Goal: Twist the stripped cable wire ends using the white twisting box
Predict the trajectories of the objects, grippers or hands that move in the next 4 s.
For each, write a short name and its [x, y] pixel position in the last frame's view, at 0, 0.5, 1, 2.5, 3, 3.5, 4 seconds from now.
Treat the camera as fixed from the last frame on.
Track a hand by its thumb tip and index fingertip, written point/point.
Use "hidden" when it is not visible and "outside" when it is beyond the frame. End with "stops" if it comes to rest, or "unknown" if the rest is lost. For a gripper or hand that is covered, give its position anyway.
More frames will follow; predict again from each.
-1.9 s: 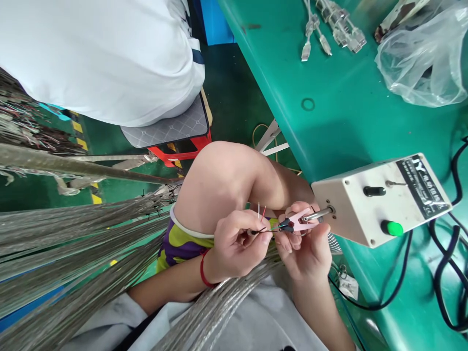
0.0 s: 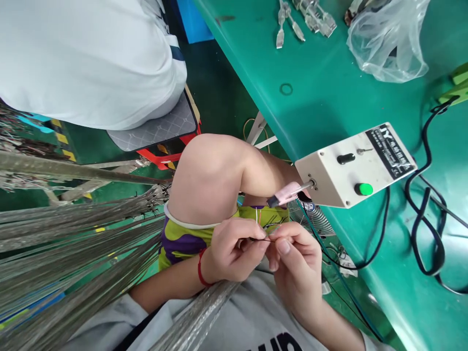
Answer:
grey cable with stripped coloured wire ends: [254, 238] [260, 240] [268, 245] [249, 209] [246, 211] [247, 212] [238, 217]
left hand: [268, 244]/[264, 239] [274, 244]/[271, 243] [276, 256]/[275, 254] [262, 209]/[257, 208] [260, 212]/[257, 212] [260, 214]/[256, 213] [252, 218]/[248, 215]
right hand: [274, 239]/[271, 240] [273, 231]/[271, 236] [270, 224]/[268, 231] [299, 189]/[280, 200] unknown

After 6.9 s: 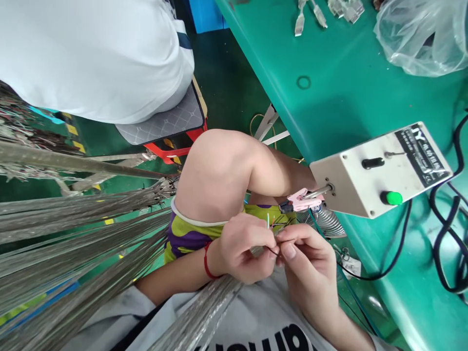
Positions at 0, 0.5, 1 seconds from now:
left hand: [282, 250]/[277, 251] [277, 266]/[277, 259] [278, 261]/[277, 259]
right hand: [280, 243]/[279, 238] [282, 231]/[279, 238] [281, 231]/[278, 233]

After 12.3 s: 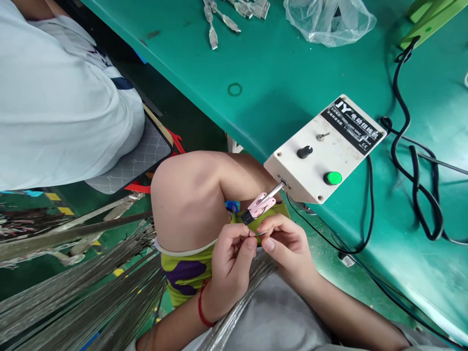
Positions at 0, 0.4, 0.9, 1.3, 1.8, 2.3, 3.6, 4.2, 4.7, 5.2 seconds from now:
grey cable with stripped coloured wire ends: [252, 236] [245, 237] [235, 243] [237, 246] [225, 239] [228, 233] [226, 245] [238, 265] [238, 258] [228, 241]
left hand: [251, 237]/[251, 238] [242, 238]/[246, 238] [243, 240]/[242, 242] [241, 244]/[240, 248] [225, 235]/[228, 240] [232, 227]/[235, 232] [226, 245]/[228, 246] [247, 266]/[245, 266] [245, 260]/[245, 260] [233, 239]/[229, 242]
right hand: [260, 237]/[260, 232] [249, 232]/[250, 233] [250, 236]/[252, 238] [252, 237]/[254, 240] [274, 200]/[258, 203] [269, 195]/[255, 196] [301, 251]/[292, 250] [249, 255]/[251, 258] [249, 237]/[250, 245] [270, 196]/[246, 192]

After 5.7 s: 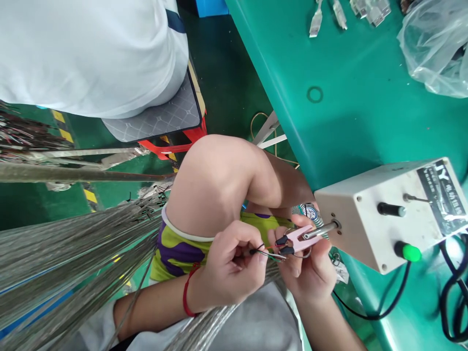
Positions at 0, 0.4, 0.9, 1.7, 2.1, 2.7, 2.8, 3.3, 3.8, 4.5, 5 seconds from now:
grey cable with stripped coloured wire ends: [257, 252] [259, 254] [255, 254] [260, 307] [267, 315] [257, 289] [256, 281] [256, 272] [248, 258] [256, 253] [257, 256]
left hand: [266, 250]/[260, 256] [267, 255]/[262, 257] [263, 256]/[258, 257] [263, 300]/[266, 306] [273, 329]/[280, 324] [267, 293]/[263, 293] [266, 287]/[262, 286] [268, 281]/[261, 275] [258, 261]/[255, 263] [267, 254]/[265, 256] [268, 257]/[267, 260]
right hand: [323, 234]/[286, 217] [297, 287]/[266, 269] [383, 286]/[422, 245] [274, 303]/[270, 294] [273, 293]/[268, 288] [273, 274]/[268, 277] [270, 286]/[268, 279] [269, 273]/[266, 267] [321, 237]/[278, 222] [313, 232]/[280, 222] [313, 252]/[271, 250]

